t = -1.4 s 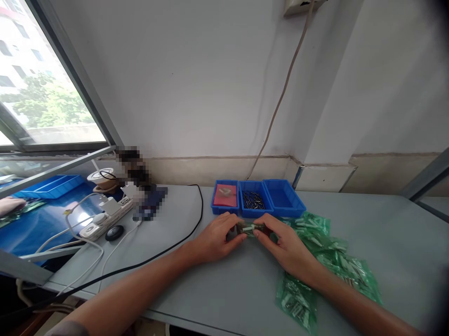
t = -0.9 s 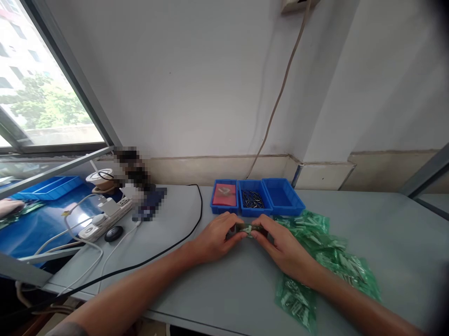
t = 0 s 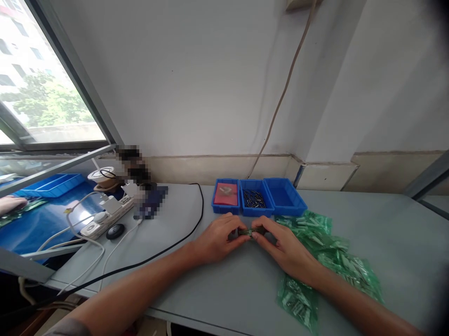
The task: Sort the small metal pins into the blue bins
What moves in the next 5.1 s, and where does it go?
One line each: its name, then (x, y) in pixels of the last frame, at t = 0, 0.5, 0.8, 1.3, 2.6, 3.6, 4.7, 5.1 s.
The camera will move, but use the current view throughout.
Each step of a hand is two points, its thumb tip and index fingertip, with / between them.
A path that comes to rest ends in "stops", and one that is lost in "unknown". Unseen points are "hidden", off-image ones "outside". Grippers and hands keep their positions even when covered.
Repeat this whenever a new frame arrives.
left hand: (249, 237)/(245, 236) (249, 235)/(247, 232) (249, 235)/(247, 231) (247, 232)/(246, 231) (240, 229)/(241, 231) (242, 232)/(244, 232) stops
right hand: (254, 233)/(252, 234) (255, 232)/(254, 234) (254, 231)/(250, 231) (256, 228)/(254, 228) (261, 226)/(255, 230) stops

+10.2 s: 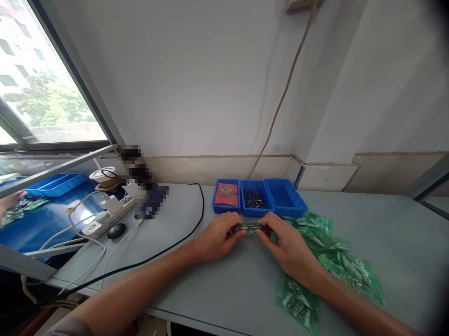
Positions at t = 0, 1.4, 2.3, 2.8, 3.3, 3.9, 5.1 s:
left hand: (246, 232)/(242, 236) (248, 233)/(237, 238) (244, 228)/(239, 231) (247, 229)/(239, 232) (247, 231)/(242, 233) (247, 232)/(241, 236) (242, 230)/(242, 214)
right hand: (260, 229)/(260, 235) (257, 226)/(254, 228) (261, 224)/(259, 226) (259, 226)/(257, 217) (259, 228)/(255, 220) (259, 229)/(254, 221) (262, 223)/(260, 221)

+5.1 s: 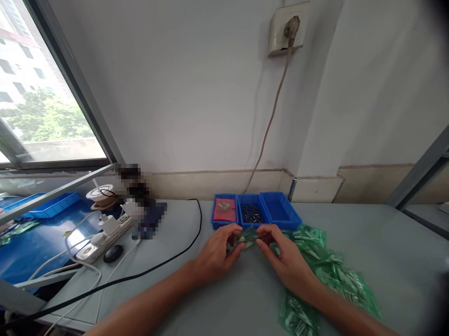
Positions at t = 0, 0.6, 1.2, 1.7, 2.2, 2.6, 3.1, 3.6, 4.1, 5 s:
left hand: (241, 246)/(241, 230) (241, 243)/(247, 237) (242, 246)/(249, 238) (241, 246)/(249, 240) (238, 242)/(245, 237) (235, 238)/(243, 235) (235, 236)/(241, 230) (232, 236)/(243, 229) (239, 239)/(242, 237) (237, 240)/(247, 230)
right hand: (260, 238)/(258, 236) (262, 241)/(254, 237) (263, 239)/(260, 243) (261, 236)/(264, 243) (258, 235)/(260, 242) (258, 237)/(257, 243) (261, 237)/(257, 246) (260, 240)/(250, 236) (258, 236)/(255, 240) (259, 231)/(260, 244)

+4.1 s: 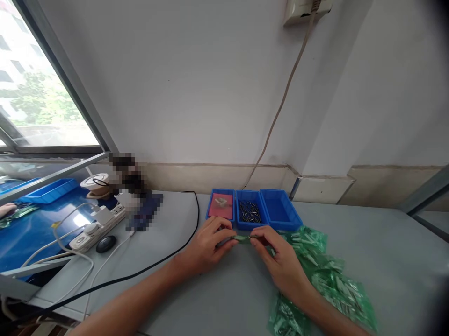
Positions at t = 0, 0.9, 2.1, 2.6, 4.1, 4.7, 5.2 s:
left hand: (233, 241)/(236, 238) (231, 240)/(242, 231) (241, 255)/(243, 231) (239, 250)/(243, 229) (237, 247)/(239, 228) (237, 246)/(238, 226) (235, 243)/(239, 231)
right hand: (253, 239)/(250, 242) (255, 235)/(255, 246) (248, 250)/(246, 239) (246, 250)/(245, 244) (243, 254)/(246, 252) (244, 250)/(251, 255) (244, 253)/(245, 243)

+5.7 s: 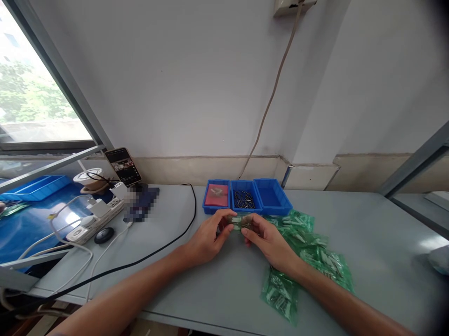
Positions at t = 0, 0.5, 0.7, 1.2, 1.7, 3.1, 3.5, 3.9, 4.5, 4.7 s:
left hand: (232, 227)/(234, 216) (232, 227)/(234, 215) (233, 228)/(235, 215) (235, 231)/(238, 220) (235, 231)/(234, 233) (226, 222)/(236, 221) (231, 221)/(229, 226) (232, 224)/(232, 229) (229, 226)/(239, 215) (231, 225)/(237, 219)
right hand: (241, 227)/(241, 229) (242, 224)/(247, 235) (242, 223)/(248, 235) (243, 228)/(244, 232) (244, 228)/(244, 231) (252, 220)/(247, 221) (247, 225)/(241, 221) (251, 216)/(256, 215) (250, 217)/(249, 221) (249, 218)/(250, 216)

